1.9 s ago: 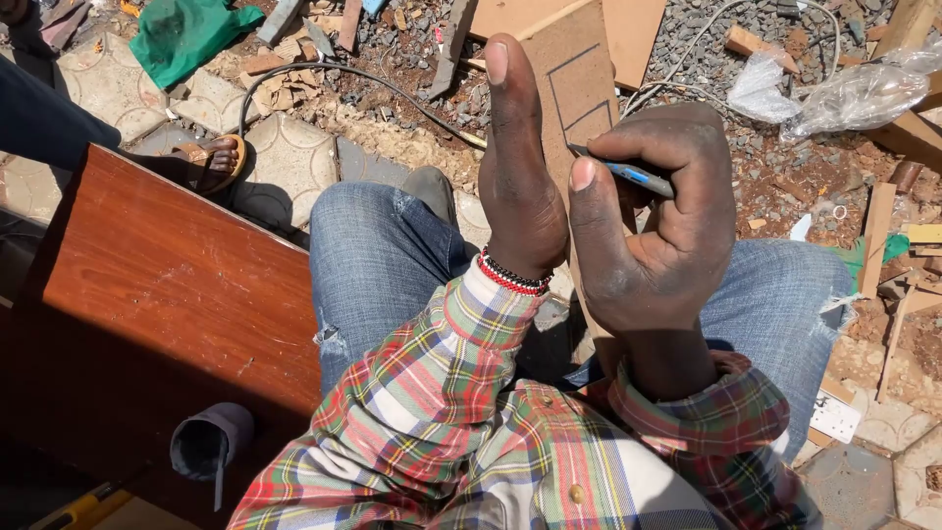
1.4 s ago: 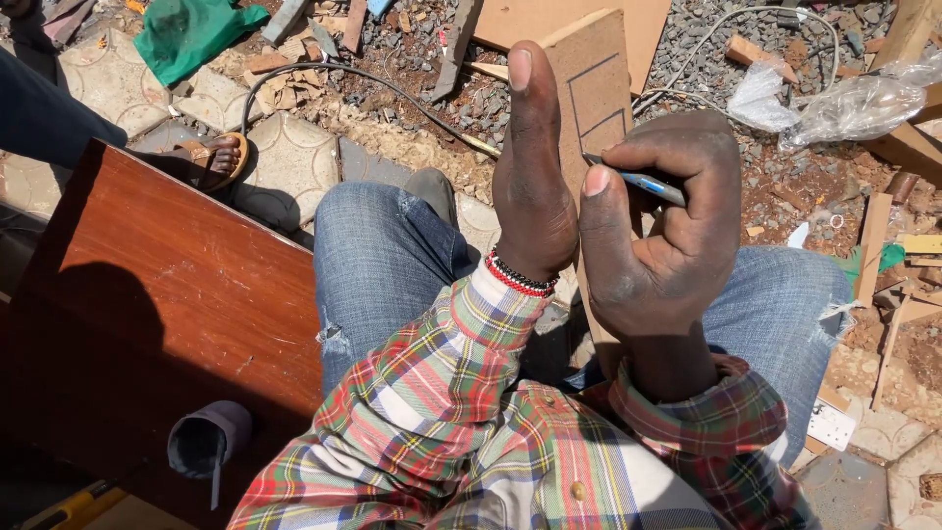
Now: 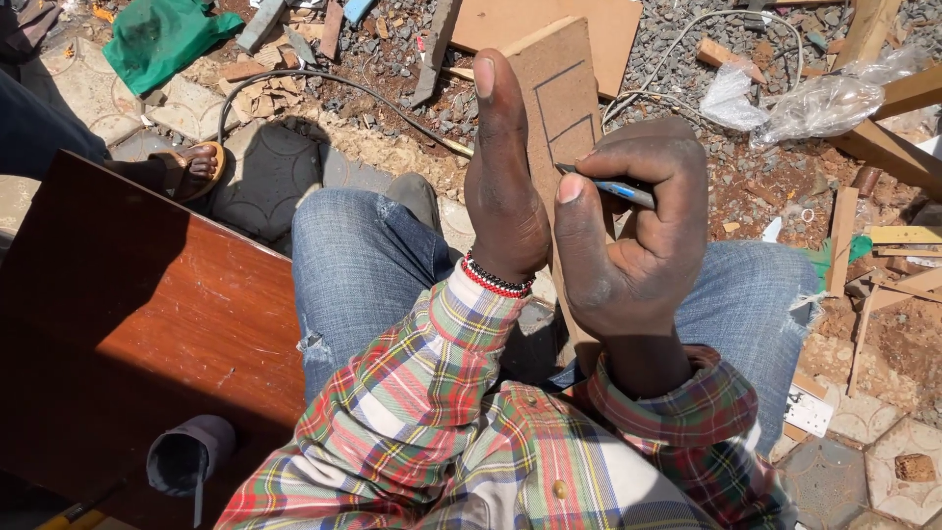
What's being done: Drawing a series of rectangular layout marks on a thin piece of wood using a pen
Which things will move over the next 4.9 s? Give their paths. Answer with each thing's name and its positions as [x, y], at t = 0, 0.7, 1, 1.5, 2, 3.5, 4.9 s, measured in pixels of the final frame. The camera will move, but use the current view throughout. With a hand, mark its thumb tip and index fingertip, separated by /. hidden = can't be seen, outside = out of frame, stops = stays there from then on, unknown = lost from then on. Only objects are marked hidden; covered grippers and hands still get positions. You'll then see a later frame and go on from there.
thin wooden strip with drawn marks: [564, 169] [557, 178] [556, 180] [563, 193] [569, 195] [566, 199] [571, 204]
blue and black pen: [611, 185] [609, 188] [607, 191] [628, 180] [651, 168] [635, 169] [642, 168]
left hand: [555, 151]/[484, 76] [556, 153]/[485, 79] [554, 158]/[488, 78] [552, 146]/[479, 83] [559, 143]/[475, 82] [569, 152]/[495, 88] [583, 156]/[494, 85]
right hand: [581, 172]/[591, 169] [577, 176]/[588, 168] [578, 176]/[585, 173] [601, 164]/[611, 166] [625, 153]/[637, 149] [607, 156]/[620, 150] [611, 157]/[624, 151]

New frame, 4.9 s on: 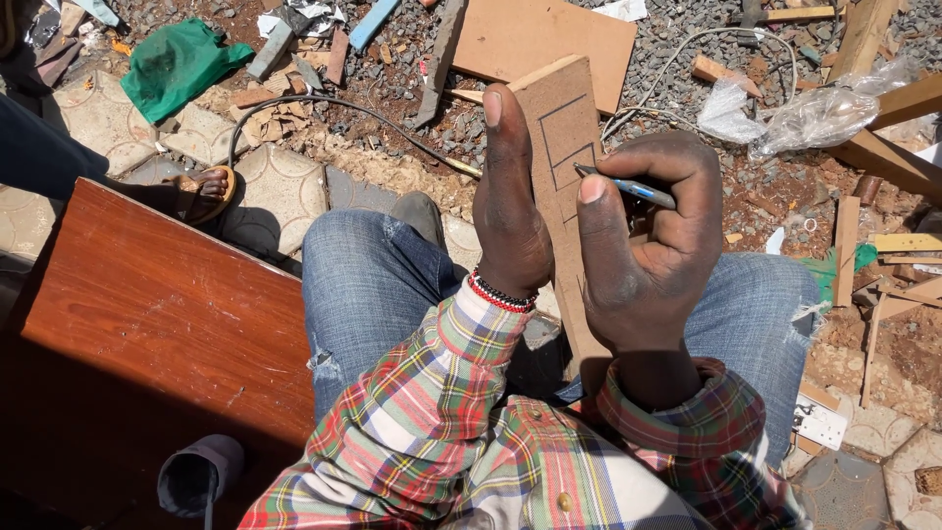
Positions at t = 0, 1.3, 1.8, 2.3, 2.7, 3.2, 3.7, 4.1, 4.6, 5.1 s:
thin wooden strip with drawn marks: [567, 221] [593, 279] stops
blue and black pen: [630, 187] [713, 174] [712, 170] [706, 174] [723, 164] [733, 164] [745, 166] [753, 166] [754, 175] [745, 178]
left hand: [577, 175]/[489, 111] [597, 191]/[601, 124] [595, 186]/[600, 121] [601, 195]/[599, 124] [610, 196]/[603, 121] [604, 201]/[597, 128] [598, 198]/[592, 126] [617, 218]/[583, 121] [614, 212]/[580, 119] [599, 201]/[576, 120]
right hand: [600, 177]/[613, 171] [685, 167]/[692, 159] [687, 167]/[693, 157] [685, 165]/[689, 161] [699, 155]/[711, 147] [704, 155]/[723, 147] [719, 157]/[736, 147] [727, 157]/[742, 146] [726, 165]/[746, 154] [721, 168]/[736, 158]

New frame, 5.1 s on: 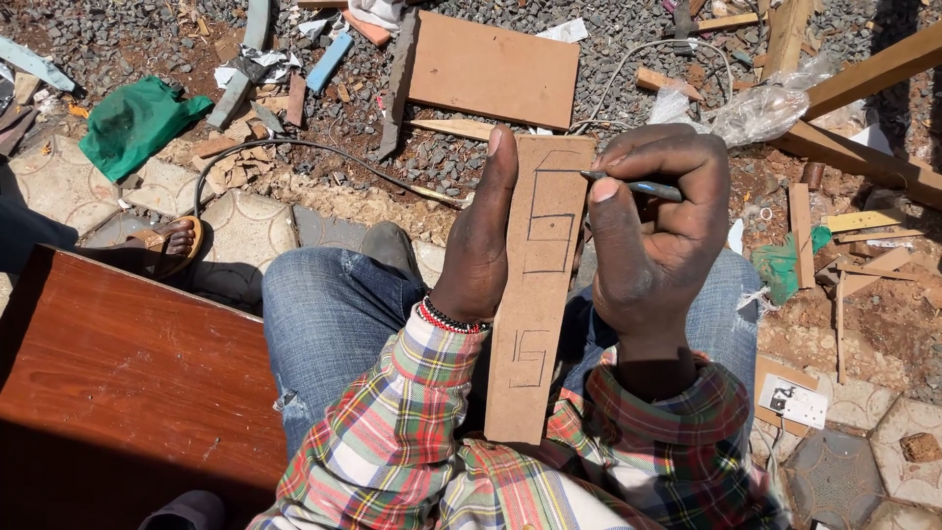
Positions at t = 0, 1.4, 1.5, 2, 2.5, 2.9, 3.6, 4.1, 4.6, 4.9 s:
thin wooden strip with drawn marks: [534, 289] [535, 289] [535, 289] [536, 291] [538, 290] [540, 291] [538, 290] [535, 289] [494, 266] [511, 264]
blue and black pen: [636, 185] [639, 187] [637, 188] [648, 177] [640, 176] [645, 177] [650, 176] [639, 182] [593, 204] [556, 212]
left hand: [537, 216]/[503, 143] [538, 216]/[502, 146] [536, 214]/[502, 146] [537, 215]/[508, 145] [536, 214]/[512, 149] [547, 222]/[510, 149] [530, 208]/[503, 144] [542, 217]/[502, 144] [470, 164]/[418, 94] [521, 193]/[441, 120]
right hand: [611, 179]/[629, 169] [613, 180]/[631, 169] [611, 180]/[628, 170] [624, 165]/[643, 160] [615, 173]/[636, 157] [618, 168]/[639, 159] [623, 172]/[645, 156] [613, 175]/[632, 164] [562, 201]/[586, 186] [533, 209]/[554, 196]

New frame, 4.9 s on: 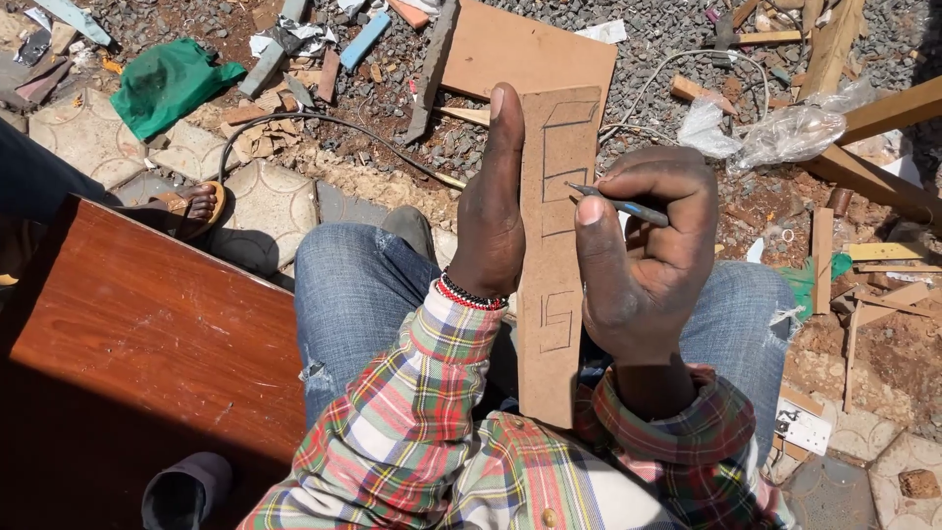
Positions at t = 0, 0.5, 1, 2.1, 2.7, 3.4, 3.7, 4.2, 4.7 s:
thin wooden strip with drawn marks: [551, 256] [561, 262] [562, 262] [571, 270] stops
blue and black pen: [621, 205] [620, 209] [619, 214] [659, 192] [668, 189] [664, 192] [658, 200] [649, 206] [645, 208]
left hand: [567, 186]/[498, 103] [559, 187]/[523, 121] [557, 187]/[526, 120] [566, 196]/[547, 132] [564, 197]/[557, 136] [571, 200]/[554, 135] [568, 198]/[548, 133] [571, 199]/[540, 129] [567, 198]/[539, 128]
right hand: [599, 199]/[619, 188] [597, 201]/[614, 194] [595, 206]/[610, 199] [637, 186]/[659, 174] [645, 182]/[667, 170] [642, 184]/[662, 177] [636, 190]/[654, 186] [626, 196]/[642, 195] [622, 196]/[638, 195]

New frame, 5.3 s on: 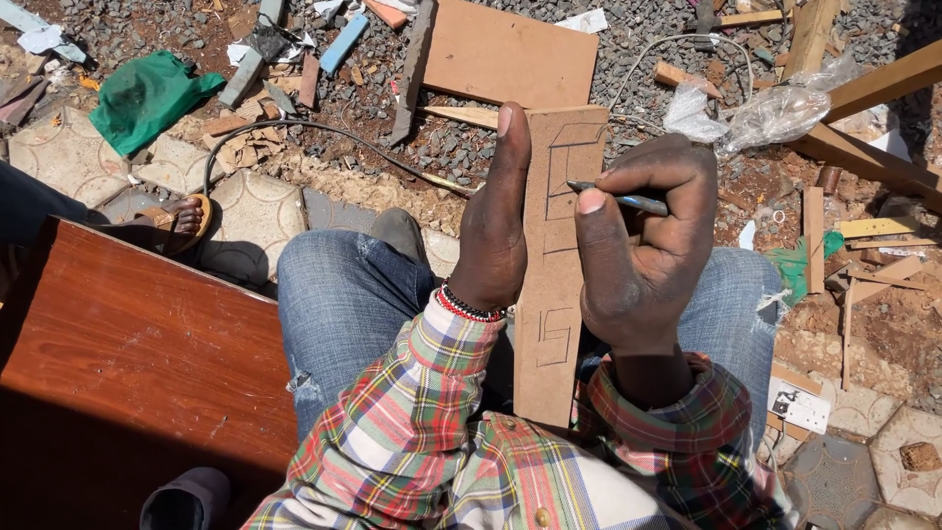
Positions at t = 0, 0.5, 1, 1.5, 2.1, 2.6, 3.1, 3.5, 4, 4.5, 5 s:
thin wooden strip with drawn marks: [552, 265] [555, 264] [552, 264] [552, 264] [551, 264] [552, 263] [528, 255] [508, 237] [513, 240] stops
blue and black pen: [621, 197] [630, 195] [643, 192] [650, 192] [651, 192] [656, 187] [626, 198] [555, 228] [541, 235] stops
left hand: [542, 191]/[510, 123] [561, 198]/[508, 122] [568, 206]/[506, 121] [571, 205]/[503, 119] [551, 191]/[502, 118] [552, 190]/[505, 117] [453, 98]/[562, 140] [489, 148]/[417, 86] [494, 151]/[437, 88] [480, 149]/[442, 88] [482, 150]/[446, 91]
right hand: [597, 189]/[615, 184] [605, 185]/[626, 180] [620, 183]/[642, 179] [623, 179]/[647, 177] [621, 183]/[646, 179] [628, 177]/[652, 174] [601, 195]/[620, 182] [530, 225]/[545, 213] [516, 230]/[529, 224] stops

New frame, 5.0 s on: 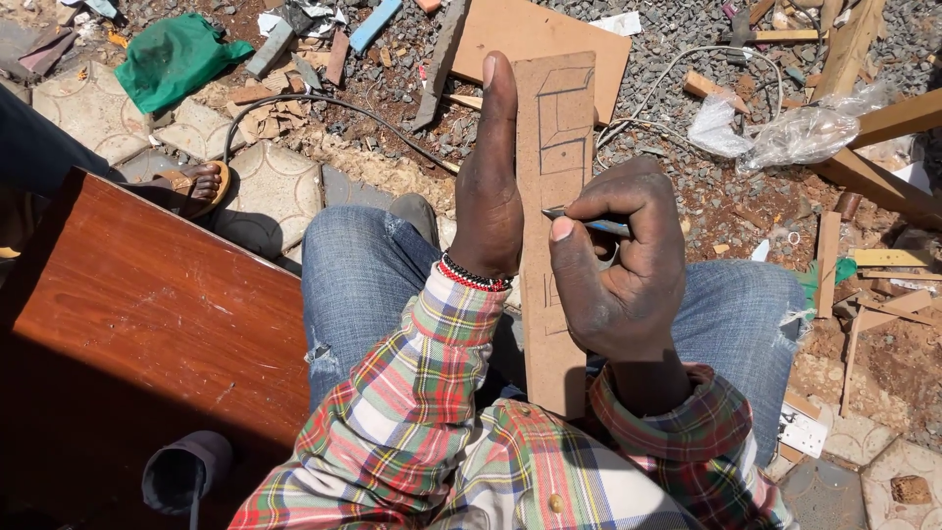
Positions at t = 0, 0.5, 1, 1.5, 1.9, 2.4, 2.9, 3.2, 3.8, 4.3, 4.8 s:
blue and black pen: [589, 222] [589, 224] [600, 218] [616, 206] [615, 206] [609, 213] [606, 216] [603, 217] [620, 213] [604, 220] [626, 212]
left hand: [524, 137]/[497, 73] [530, 139]/[496, 72] [542, 145]/[505, 78] [554, 152]/[519, 81] [564, 160]/[520, 84] [547, 150]/[516, 79] [551, 151]/[513, 78] [543, 145]/[509, 75] [554, 153]/[509, 78] [550, 150]/[507, 78] [536, 145]/[499, 75]
right hand: [568, 215]/[578, 213] [566, 217]/[578, 215] [580, 206]/[588, 210] [595, 197]/[611, 191] [592, 195]/[607, 193] [587, 202]/[601, 202] [585, 205]/[595, 207] [581, 207]/[592, 209] [600, 204]/[614, 201] [582, 211]/[594, 211] [606, 201]/[617, 201]

